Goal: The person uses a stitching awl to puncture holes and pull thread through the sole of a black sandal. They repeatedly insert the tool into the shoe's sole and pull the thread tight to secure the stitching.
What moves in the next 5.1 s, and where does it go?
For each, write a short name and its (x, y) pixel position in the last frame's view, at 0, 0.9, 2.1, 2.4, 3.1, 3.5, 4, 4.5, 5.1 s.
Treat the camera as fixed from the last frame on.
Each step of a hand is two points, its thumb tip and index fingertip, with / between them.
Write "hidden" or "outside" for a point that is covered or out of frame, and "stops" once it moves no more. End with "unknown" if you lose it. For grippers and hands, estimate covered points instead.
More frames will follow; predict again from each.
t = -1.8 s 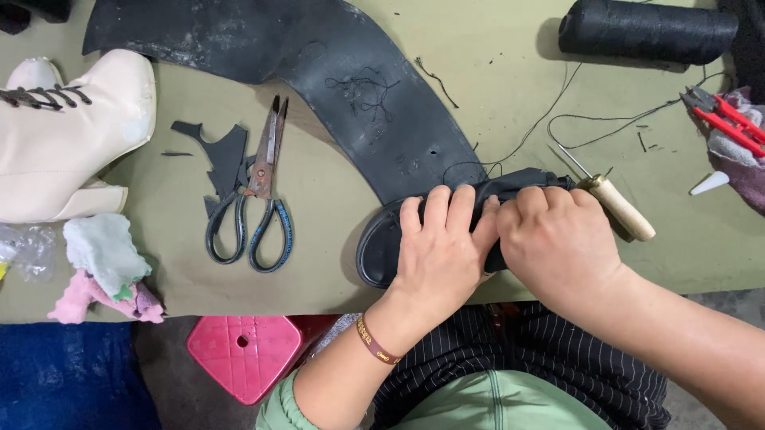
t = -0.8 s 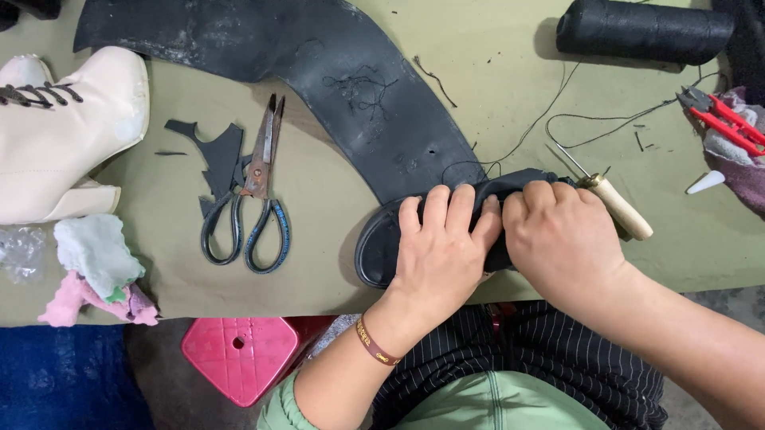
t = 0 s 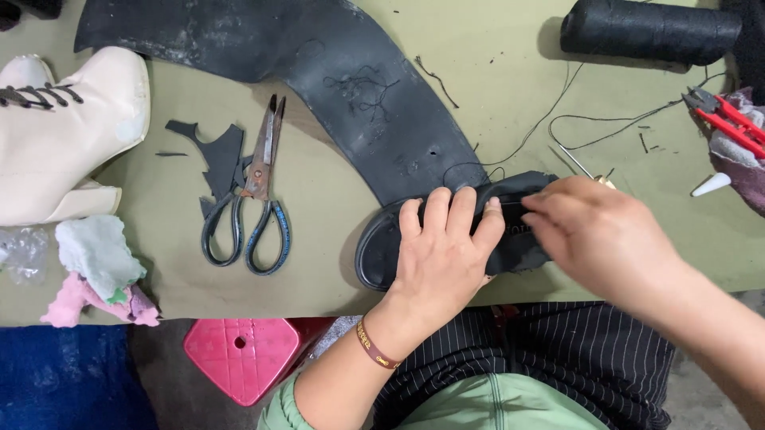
black sandal: (480, 231) (483, 229) (484, 232) (484, 232) (485, 232) (487, 232) (489, 234) (492, 235) (500, 236)
black stitching thread: (508, 203) (517, 203) (507, 203) (509, 203) (511, 204) (514, 205) (528, 205) (520, 191) (520, 191)
left hand: (480, 275)/(493, 201) (487, 278)/(496, 201) (490, 266)/(495, 203) (485, 276)/(497, 202) (488, 272)/(498, 203) (492, 274)/(496, 201) (518, 207)/(518, 207) (514, 199)/(510, 212) (513, 192)/(506, 192)
right hand: (530, 218)/(526, 204) (548, 203)/(543, 199) (511, 233)/(522, 201) (525, 211)/(529, 207) (540, 216)/(540, 221) (538, 210)/(529, 209) (541, 203)/(537, 201) (517, 221)/(535, 196) (517, 223)/(529, 197)

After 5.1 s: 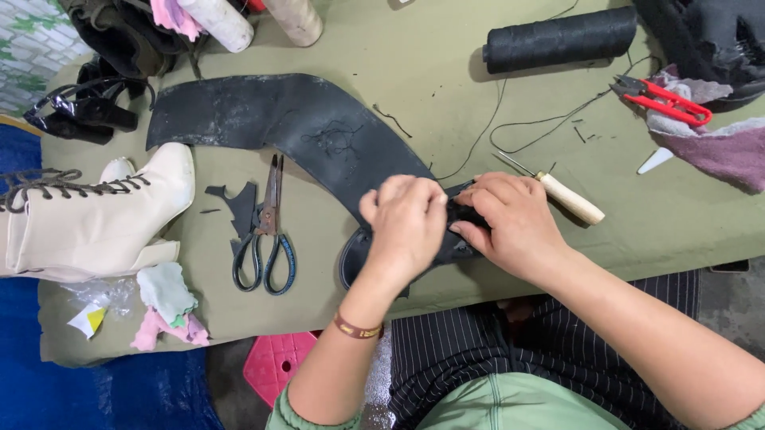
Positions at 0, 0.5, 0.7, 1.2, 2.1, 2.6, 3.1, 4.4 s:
black sandal: (445, 236) (446, 238) (446, 236) (444, 239) (440, 233) (445, 233) (435, 223) (437, 229)
black stitching thread: (449, 197) (459, 208) (453, 211) (451, 209) (461, 232) (451, 227) (462, 221) (417, 217)
left hand: (442, 199)/(439, 200) (456, 213)/(452, 213) (452, 223)/(450, 234) (443, 209)/(445, 228) (447, 263)/(440, 240) (448, 238)/(446, 244) (441, 232)/(466, 227) (337, 158)/(393, 239)

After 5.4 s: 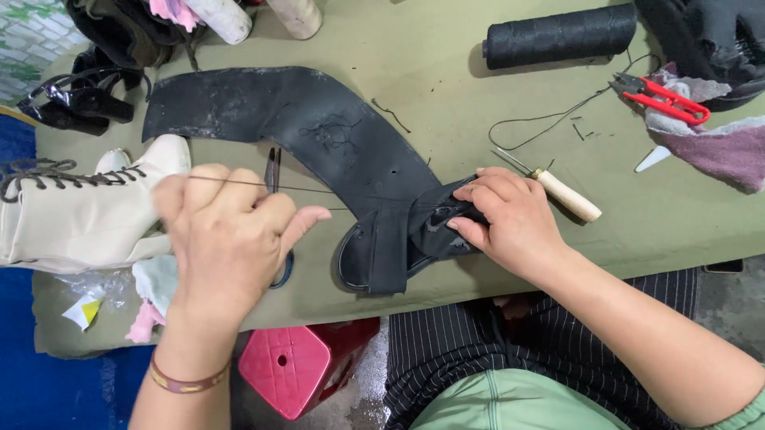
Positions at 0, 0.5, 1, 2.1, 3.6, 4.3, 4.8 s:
black sandal: (428, 232) (428, 233) (426, 231) (440, 222) (434, 266) (388, 261) (398, 248)
black stitching thread: (299, 189) hidden hidden (431, 264) hidden hidden hidden
right hand: (452, 222)/(460, 195) (453, 226)/(462, 199) (452, 220)/(459, 195) (463, 227)/(490, 175) (500, 310)/(518, 286) (436, 257)/(409, 232) (441, 239)/(403, 244)

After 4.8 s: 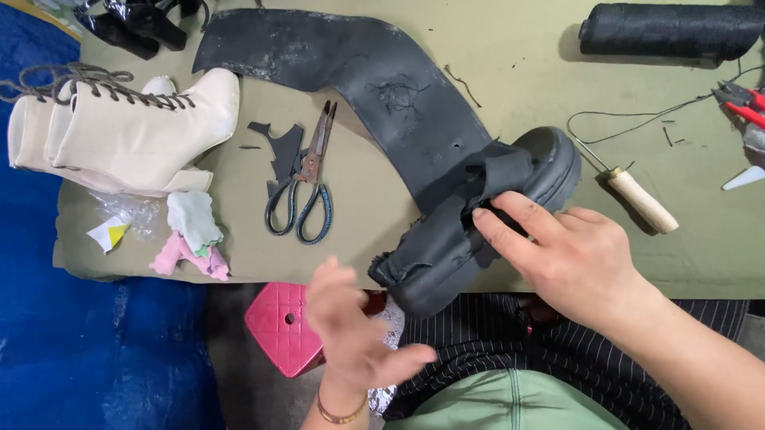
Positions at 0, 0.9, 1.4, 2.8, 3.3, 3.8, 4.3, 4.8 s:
black sandal: (478, 219) (494, 216) (496, 216) (504, 217) (505, 216) (508, 216) (564, 215) (564, 209)
wooden-handled stitching awl: (630, 189) (630, 189) (624, 184) (542, 317) (543, 320) (579, 307) (606, 280) (601, 279)
left hand: (436, 353)/(371, 299) (464, 270)/(440, 260) (467, 273)/(440, 260) (475, 269)/(454, 255) (473, 270)/(454, 255) (487, 279)/(460, 258) (515, 290)/(557, 272) (578, 370)/(567, 255)
right hand: (530, 217)/(484, 216) (623, 210)/(632, 197) (615, 206)/(636, 175) (546, 335)/(537, 298) (548, 340)/(543, 309) (549, 326)/(563, 303) (564, 309)/(607, 257) (575, 304)/(595, 252)

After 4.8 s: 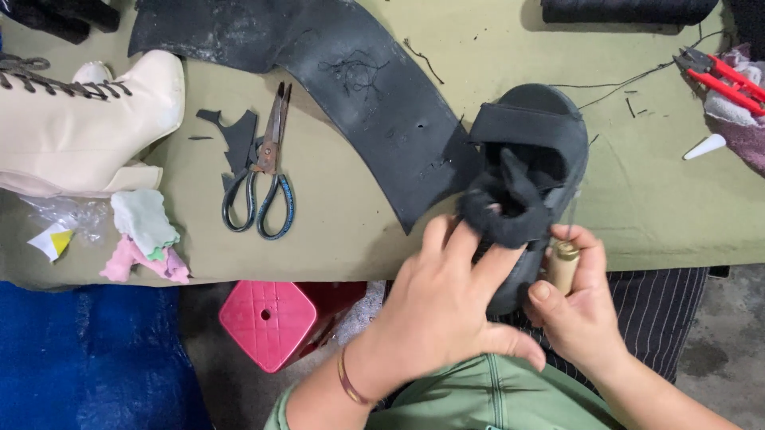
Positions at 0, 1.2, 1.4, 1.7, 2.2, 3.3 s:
black sandal: (524, 191) (496, 180) stops
wooden-handled stitching awl: (563, 260) (508, 284) (508, 284) (510, 285) (510, 288) (512, 293)
left hand: (540, 357)/(527, 239) (439, 256)/(429, 221) (437, 256)/(429, 220) (439, 258)/(432, 222) (437, 261)/(437, 223) (432, 262)/(434, 224)
right hand: (538, 287)/(557, 232) (511, 298)/(509, 283) (511, 297)/(510, 284) (513, 299)/(508, 285) (515, 303)/(507, 299) (517, 308)/(508, 295)

